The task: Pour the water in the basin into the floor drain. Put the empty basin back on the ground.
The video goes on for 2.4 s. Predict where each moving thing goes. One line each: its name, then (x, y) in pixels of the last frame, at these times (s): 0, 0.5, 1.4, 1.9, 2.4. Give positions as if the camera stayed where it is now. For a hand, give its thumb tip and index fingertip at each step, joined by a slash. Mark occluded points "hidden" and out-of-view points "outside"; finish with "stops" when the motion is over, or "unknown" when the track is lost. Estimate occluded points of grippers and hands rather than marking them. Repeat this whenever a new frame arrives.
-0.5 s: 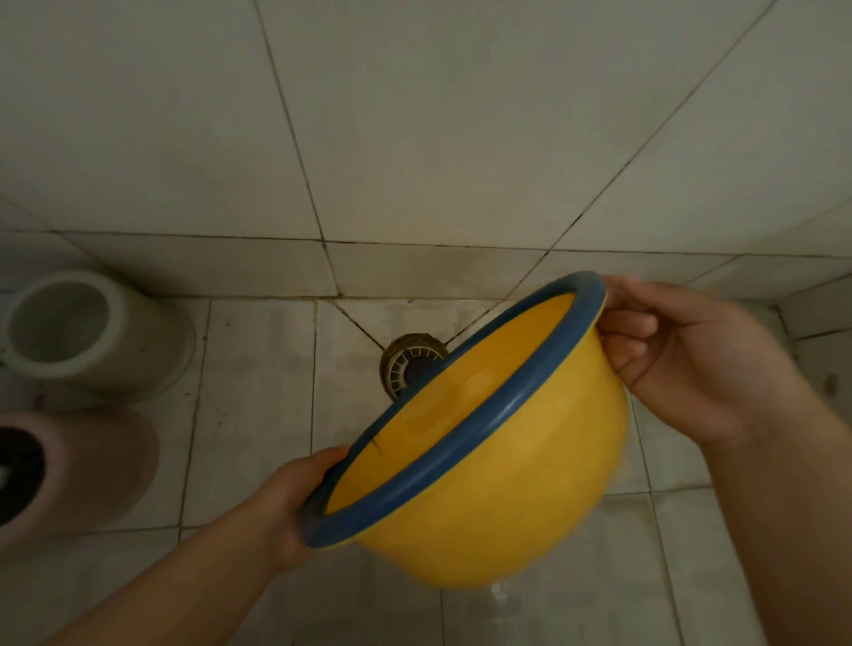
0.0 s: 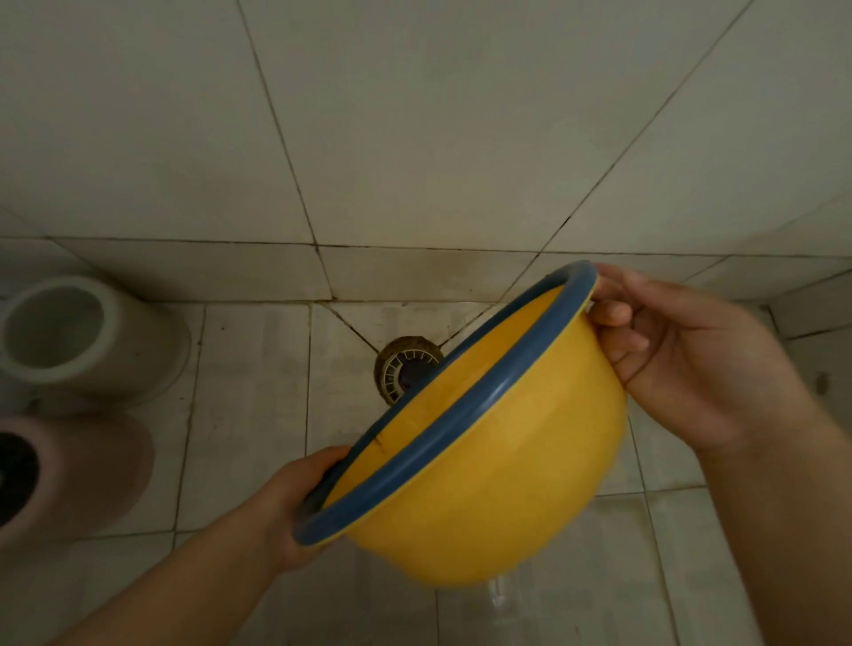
yellow basin with blue rim: (469, 432) (486, 421) (650, 418) (666, 416) (660, 406)
right hand: (642, 283)/(585, 266) (676, 289)/(608, 273) (799, 412)/(785, 387) (785, 447)/(791, 422) (770, 451)/(781, 420)

